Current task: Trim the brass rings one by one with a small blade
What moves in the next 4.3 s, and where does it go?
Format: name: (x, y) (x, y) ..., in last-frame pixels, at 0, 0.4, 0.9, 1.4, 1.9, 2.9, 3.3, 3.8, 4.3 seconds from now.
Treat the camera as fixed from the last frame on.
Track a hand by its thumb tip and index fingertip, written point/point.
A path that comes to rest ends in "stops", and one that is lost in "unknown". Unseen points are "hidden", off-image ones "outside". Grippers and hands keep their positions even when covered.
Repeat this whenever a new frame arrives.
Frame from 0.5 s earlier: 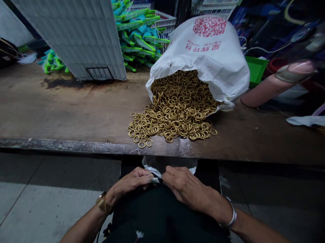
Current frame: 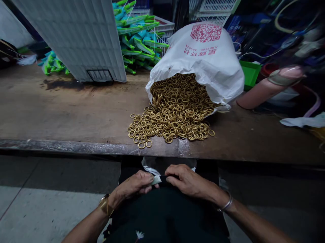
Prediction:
small knife with white wrapped handle: (156, 180) (157, 182) (156, 181) (156, 181) (155, 182) (155, 164) (157, 167) (174, 153) (177, 153)
thin white plastic bag: (165, 169) (166, 169) (165, 170) (166, 170) (166, 169) (177, 170) stops
left hand: (154, 177)/(159, 189) (155, 179)/(159, 191) (154, 177)/(159, 189) (155, 176)/(160, 189) (155, 177)/(159, 190) (155, 156)/(161, 165) (159, 156)/(162, 167) (138, 153)/(139, 150) (141, 148)/(142, 148)
right hand: (168, 178)/(166, 182) (170, 175)/(174, 183) (166, 170)/(170, 178) (168, 172)/(176, 179) (165, 173)/(171, 181) (162, 162)/(155, 162) (162, 159)/(156, 157) (171, 144)/(169, 147) (173, 145)/(172, 145)

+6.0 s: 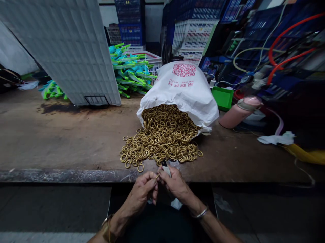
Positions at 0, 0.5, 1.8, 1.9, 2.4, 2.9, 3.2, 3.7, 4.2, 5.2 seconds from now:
small knife with white wrapped handle: (167, 171) (159, 178) (161, 161) (163, 160) (174, 155) (172, 157) (170, 158) (161, 166) (160, 166) (164, 163)
brass ring: (157, 177) (153, 176) (144, 175) hidden hidden hidden hidden hidden hidden hidden
brass ring: hidden hidden hidden hidden (165, 161) (162, 161) (161, 162) (155, 163) (154, 164) hidden
left hand: (157, 178)/(158, 183) (155, 177)/(155, 181) (149, 177)/(149, 180) (149, 177)/(150, 176) (157, 163)/(158, 160) (162, 161)/(165, 163) (162, 162)/(162, 166) (158, 162)/(157, 165) (157, 164)/(155, 168) (151, 163)/(153, 167)
right hand: (159, 169)/(159, 174) (164, 181)/(159, 182) (166, 164)/(160, 156) (167, 162)/(161, 159) (167, 155)/(168, 158) unknown

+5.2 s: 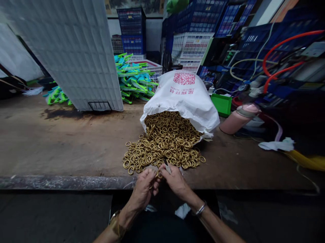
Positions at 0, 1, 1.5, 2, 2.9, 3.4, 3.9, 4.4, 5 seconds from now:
small knife with white wrapped handle: (168, 169) (169, 170) (164, 177) (163, 177) (163, 165) (174, 160) (172, 163) (169, 167) (165, 173)
brass ring: hidden hidden hidden hidden hidden (162, 166) (161, 168) (160, 171) (158, 172)
left hand: (156, 169)/(157, 174) (159, 175)/(158, 175) (158, 173)/(154, 176) (158, 174)/(153, 177) (153, 172)/(152, 177) (158, 167)/(158, 162) (158, 171)/(162, 170) (161, 170)/(161, 178) (160, 171)/(160, 176)
right hand: (161, 168)/(160, 173) (160, 169)/(159, 173) (169, 180)/(162, 180) (168, 181)/(162, 177) (168, 167)/(163, 166) (166, 162)/(166, 165) (163, 164)/(164, 168) (162, 166)/(164, 171) (169, 176)/(164, 176)

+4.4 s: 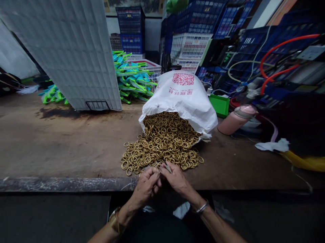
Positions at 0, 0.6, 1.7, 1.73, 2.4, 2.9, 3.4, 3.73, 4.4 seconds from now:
small knife with white wrapped handle: (168, 168) (164, 174) (163, 167) (164, 168) (166, 171) (165, 172) (160, 176) (165, 168) (166, 166)
handful of brass rings: hidden hidden (143, 187) (143, 187) hidden hidden hidden (149, 192) (148, 187)
left hand: (160, 172)/(159, 179) (159, 172)/(158, 177) (148, 175)/(148, 175) (148, 174)/(148, 175) (157, 173)/(156, 178) (154, 172)/(155, 178) (155, 175)/(154, 182) (155, 176)/(156, 183) (154, 174)/(152, 177)
right hand: (160, 167)/(163, 173) (167, 177)/(162, 177) (165, 169)/(162, 168) (165, 169)/(162, 169) (158, 168)/(160, 175) (162, 172)/(160, 176) (166, 179)/(159, 176) (167, 169)/(165, 166) (166, 166)/(164, 167)

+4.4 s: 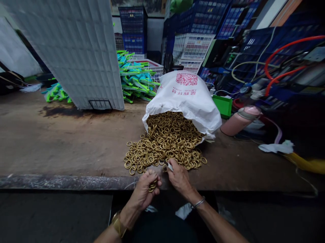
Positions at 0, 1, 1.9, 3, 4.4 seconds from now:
small knife with white wrapped handle: (170, 166) (170, 168) (163, 177) (167, 166) (163, 170)
brass ring: (165, 168) (161, 173) (156, 175) hidden hidden
left hand: (158, 173)/(156, 177) (161, 172)/(162, 177) (160, 175)/(159, 181) (152, 167)/(152, 169) (158, 175)/(158, 181)
right hand: (169, 166)/(167, 166) (163, 167)/(165, 172) (167, 178)/(163, 177) (161, 165)/(159, 168) (168, 173)/(163, 172)

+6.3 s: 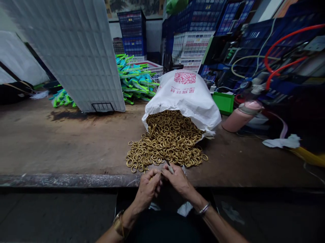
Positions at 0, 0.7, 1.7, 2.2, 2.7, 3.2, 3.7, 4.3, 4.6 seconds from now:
small knife with white wrapped handle: (171, 169) (165, 175) (169, 152) (170, 152) (164, 166) (168, 163) (169, 167) (168, 169) (170, 164)
brass ring: hidden hidden hidden hidden (158, 166) (159, 167) (160, 168) (161, 178) hidden
handful of brass rings: hidden hidden (152, 186) (152, 181) hidden hidden hidden hidden (155, 207)
left hand: (162, 173)/(161, 180) (158, 172)/(158, 179) (157, 172)/(158, 174) (157, 168)/(155, 172) (159, 165)/(159, 170) (160, 168)/(160, 173) (158, 168)/(158, 176) (161, 178)/(161, 185) (165, 194)/(164, 199)
right hand: (162, 169)/(164, 174) (167, 177)/(163, 178) (173, 154)/(171, 151) (173, 154)/(171, 153) (161, 165)/(161, 167) (160, 163)/(163, 170) (164, 165)/(164, 171) (174, 173)/(168, 170) (174, 166)/(170, 161)

